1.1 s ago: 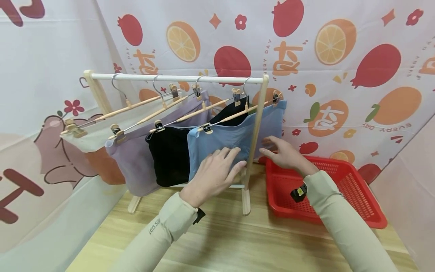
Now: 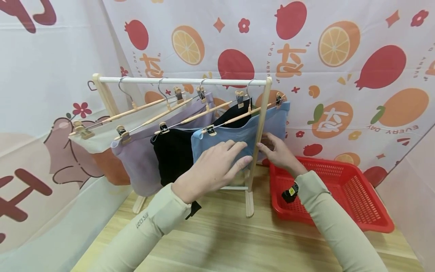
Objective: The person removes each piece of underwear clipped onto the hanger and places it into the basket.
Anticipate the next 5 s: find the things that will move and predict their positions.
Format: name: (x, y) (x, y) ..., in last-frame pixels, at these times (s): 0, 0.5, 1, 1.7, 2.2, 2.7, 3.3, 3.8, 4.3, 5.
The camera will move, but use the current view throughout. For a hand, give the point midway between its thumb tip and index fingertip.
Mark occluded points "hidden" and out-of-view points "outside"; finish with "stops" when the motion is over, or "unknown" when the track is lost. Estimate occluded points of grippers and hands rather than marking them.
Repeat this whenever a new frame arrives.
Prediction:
light blue boxer briefs: (239, 135) (239, 135) (239, 135) (244, 147) (239, 152) (237, 153) (237, 153) (233, 152) (223, 154) (205, 160)
wooden clip hanger: (249, 113) (249, 113) (249, 112) (248, 112) (247, 113) (244, 113) (244, 111) (238, 112) (227, 108) (204, 110)
left hand: (238, 153) (243, 125) (232, 116) (222, 122) (224, 120) (223, 122) (228, 115) (224, 113) (215, 109) (191, 113)

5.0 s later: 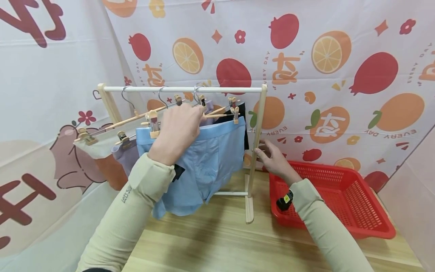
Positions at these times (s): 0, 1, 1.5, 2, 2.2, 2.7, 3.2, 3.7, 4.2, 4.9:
light blue boxer briefs: (201, 162) (192, 185) (207, 195) (217, 195) (222, 198) (237, 202) (253, 208) (261, 212) (266, 214) (267, 214)
wooden clip hanger: (203, 116) (203, 141) (214, 157) (222, 161) (225, 165) (237, 170) (248, 177) (255, 181) (261, 182) (261, 182)
left hand: (190, 118) (190, 144) (201, 161) (208, 165) (210, 169) (223, 175) (233, 182) (241, 186) (246, 187) (245, 187)
right hand: (244, 146) (244, 146) (249, 145) (263, 141) (269, 149) (282, 170) (295, 180) (304, 184) (310, 186) (312, 186)

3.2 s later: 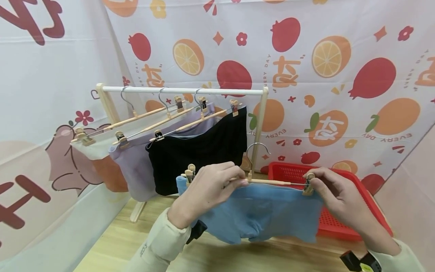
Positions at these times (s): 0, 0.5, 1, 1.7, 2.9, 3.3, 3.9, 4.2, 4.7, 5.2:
light blue boxer briefs: (253, 211) (261, 214) (266, 216) (267, 216) (245, 228) (213, 230) (221, 228) (222, 228) stops
wooden clip hanger: (250, 180) (256, 184) (262, 184) (263, 185) (264, 186) (262, 186) (263, 184) (265, 184) (267, 188) (270, 189)
left hand: (234, 185) (242, 188) (247, 190) (247, 190) (248, 191) (247, 191) (247, 189) (248, 189) (251, 193) (253, 194)
right hand: (297, 182) (305, 187) (311, 189) (313, 189) (312, 192) (310, 191) (313, 176) (300, 178) (268, 190) (263, 196)

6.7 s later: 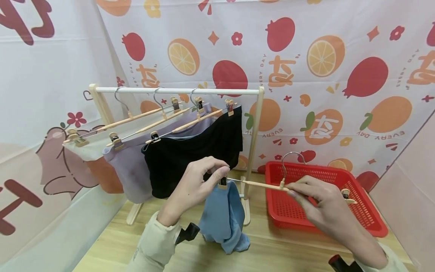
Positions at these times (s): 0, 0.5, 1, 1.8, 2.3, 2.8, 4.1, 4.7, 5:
light blue boxer briefs: (224, 217) (224, 214) (224, 215) (226, 216) (238, 236) stops
wooden clip hanger: (282, 188) (284, 188) (284, 187) (286, 188) (287, 188) (288, 188) (276, 188) (271, 190) (270, 191)
left hand: (217, 171) (220, 172) (220, 172) (220, 172) (221, 171) (221, 171) (256, 194) stops
right hand: (274, 195) (276, 194) (277, 194) (278, 195) (279, 194) (280, 194) (268, 194) (265, 196) (264, 196)

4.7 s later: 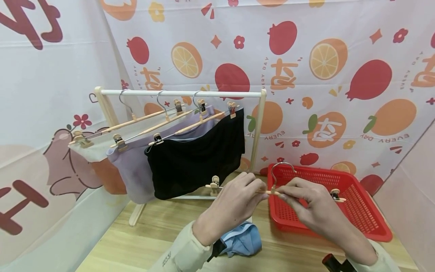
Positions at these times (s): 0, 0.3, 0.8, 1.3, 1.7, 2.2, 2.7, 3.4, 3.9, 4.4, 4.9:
light blue boxer briefs: (241, 239) (241, 239) (241, 239) (241, 239) (241, 239) (241, 239) (223, 239) (221, 240) (226, 234) (258, 200) (304, 188)
wooden clip hanger: (273, 192) (271, 193) (267, 192) (260, 185) (256, 183) (256, 183) (256, 184) (255, 185) (254, 183) (251, 178) (252, 179)
left hand: (257, 198) (255, 198) (249, 196) (242, 190) (239, 187) (240, 187) (240, 188) (239, 189) (237, 187) stops
right hand: (266, 198) (265, 199) (261, 198) (253, 217) (237, 228) (223, 234) (218, 238) (219, 238) (226, 225) (263, 191) (305, 178)

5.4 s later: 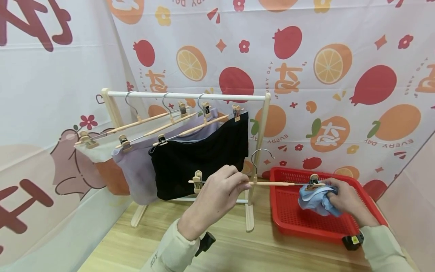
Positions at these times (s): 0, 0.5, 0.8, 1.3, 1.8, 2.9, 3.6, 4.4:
light blue boxer briefs: (318, 200) (320, 205) (319, 207) (329, 218) stops
wooden clip hanger: (255, 183) (254, 183) (255, 183) (254, 182) (250, 180) (234, 172) (207, 141) (219, 122)
left hand: (239, 187) (239, 187) (239, 187) (238, 187) (234, 185) (219, 176) (191, 145) (202, 124)
right hand: (315, 191) (316, 198) (315, 200) (305, 190) (278, 167) (247, 150) stops

